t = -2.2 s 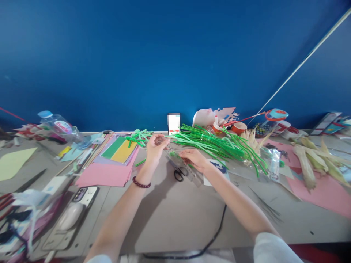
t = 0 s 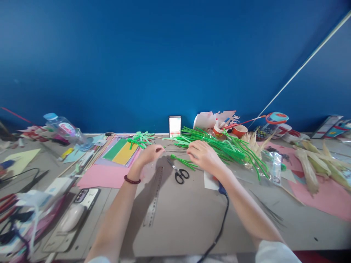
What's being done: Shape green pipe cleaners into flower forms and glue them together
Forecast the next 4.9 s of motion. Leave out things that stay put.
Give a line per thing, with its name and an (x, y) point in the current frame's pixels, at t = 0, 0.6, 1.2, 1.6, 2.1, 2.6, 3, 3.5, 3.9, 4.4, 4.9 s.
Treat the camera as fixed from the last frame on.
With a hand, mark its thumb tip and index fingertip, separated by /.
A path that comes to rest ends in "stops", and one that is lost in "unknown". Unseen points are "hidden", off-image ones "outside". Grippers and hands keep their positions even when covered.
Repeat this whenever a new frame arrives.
black-handled scissors: (179, 172) (179, 172) (180, 174) (175, 172) (170, 182) (170, 182) (168, 171) (167, 174) (168, 178) stops
left hand: (164, 151)/(165, 155) (164, 143)/(163, 150) (182, 177)/(178, 178) (176, 180)/(172, 177) (161, 186)/(166, 185) (161, 187)/(165, 184) (172, 178)/(170, 176) (169, 175)/(175, 180) (175, 184)/(175, 184) (174, 184)/(169, 185) (177, 183)/(170, 186)
right hand: (190, 152)/(187, 156) (192, 152)/(189, 153) (190, 154)/(188, 156) (191, 153)/(188, 155) (191, 153)/(190, 154) (191, 151)/(190, 153) (192, 149)/(191, 151) (191, 150)/(189, 152) (189, 152)/(188, 154) (182, 160)/(181, 162) (181, 163)/(179, 165)

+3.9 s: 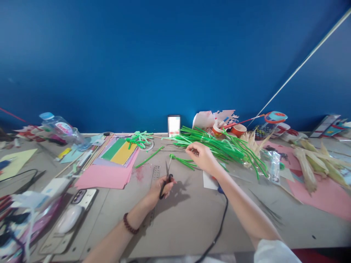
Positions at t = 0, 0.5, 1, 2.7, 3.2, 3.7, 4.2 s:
black-handled scissors: (167, 178) (168, 178) (169, 179) (178, 165) stops
left hand: (174, 184)/(173, 184) (173, 184)/(167, 185) (176, 182)/(169, 185) (183, 168)/(178, 173) stops
right hand: (188, 151)/(187, 154) (181, 159)/(179, 161) (180, 163)/(177, 165) (184, 155)/(182, 157) stops

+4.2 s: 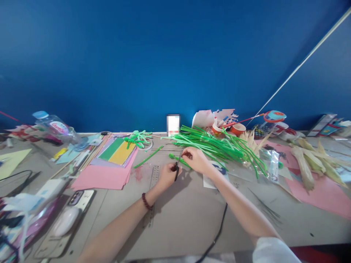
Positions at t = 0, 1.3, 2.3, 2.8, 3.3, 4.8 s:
black-handled scissors: (177, 166) (177, 166) (173, 161) (173, 161) (174, 162) (166, 154)
left hand: (181, 168)/(176, 174) (183, 168)/(177, 172) (175, 164)/(173, 167) (175, 163)/(172, 168) (180, 165)/(176, 166) (177, 155)/(173, 156)

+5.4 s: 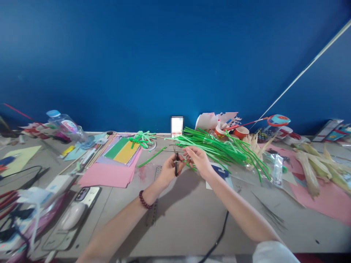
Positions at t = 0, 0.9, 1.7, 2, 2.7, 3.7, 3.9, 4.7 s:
black-handled scissors: (177, 159) (186, 162) (192, 168) (192, 169) (187, 176) (179, 178) (180, 178) (181, 161)
thin dark wire: (178, 149) (179, 151) (179, 152) (178, 152) (169, 150) (155, 126) (153, 122) (162, 138)
left hand: (188, 164)/(182, 160) (189, 173)/(188, 174) (181, 155)/(183, 154) (178, 153)/(183, 156) (169, 148)/(168, 151) (154, 138)/(154, 137) (155, 138)/(155, 134) (158, 140)/(156, 141)
right hand: (186, 148)/(184, 152) (186, 149)/(183, 152) (185, 151)/(184, 154) (182, 154)/(180, 157) (177, 160)/(178, 159) (185, 179)/(183, 176) (186, 184)/(185, 182) (182, 166)/(184, 166)

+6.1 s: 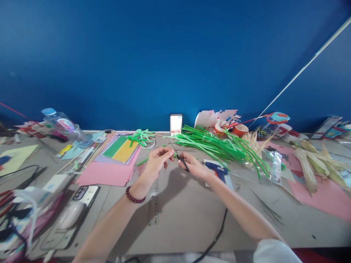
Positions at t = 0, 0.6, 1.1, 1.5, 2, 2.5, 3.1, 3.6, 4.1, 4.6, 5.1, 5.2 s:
left hand: (175, 151)/(173, 154) (175, 151)/(173, 154) (174, 150)/(173, 152) (172, 151)/(172, 154) (174, 151)/(173, 154) (174, 151)/(173, 154) (173, 151)/(172, 154) (173, 154)/(177, 143) (171, 157)/(171, 159) (171, 155)/(172, 162) stops

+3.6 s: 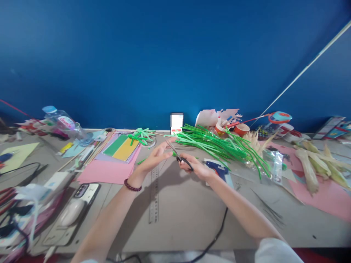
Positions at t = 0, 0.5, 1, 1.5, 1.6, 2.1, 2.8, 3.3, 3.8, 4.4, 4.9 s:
left hand: (173, 153)/(178, 142) (171, 156)/(172, 158) (172, 154)/(172, 160) (173, 151)/(172, 159) (173, 152)/(171, 160) (173, 152)/(170, 160) (174, 151)/(171, 158) (174, 151)/(172, 158) stops
right hand: (179, 162)/(182, 163) (181, 162)/(182, 164) (182, 160)/(183, 164) (182, 159)/(184, 164) (182, 159)/(184, 163) (182, 160)/(184, 164) (182, 159)/(184, 163) (181, 159)/(183, 163) (181, 159)/(184, 163) (182, 160)/(184, 171) (182, 161)/(186, 170)

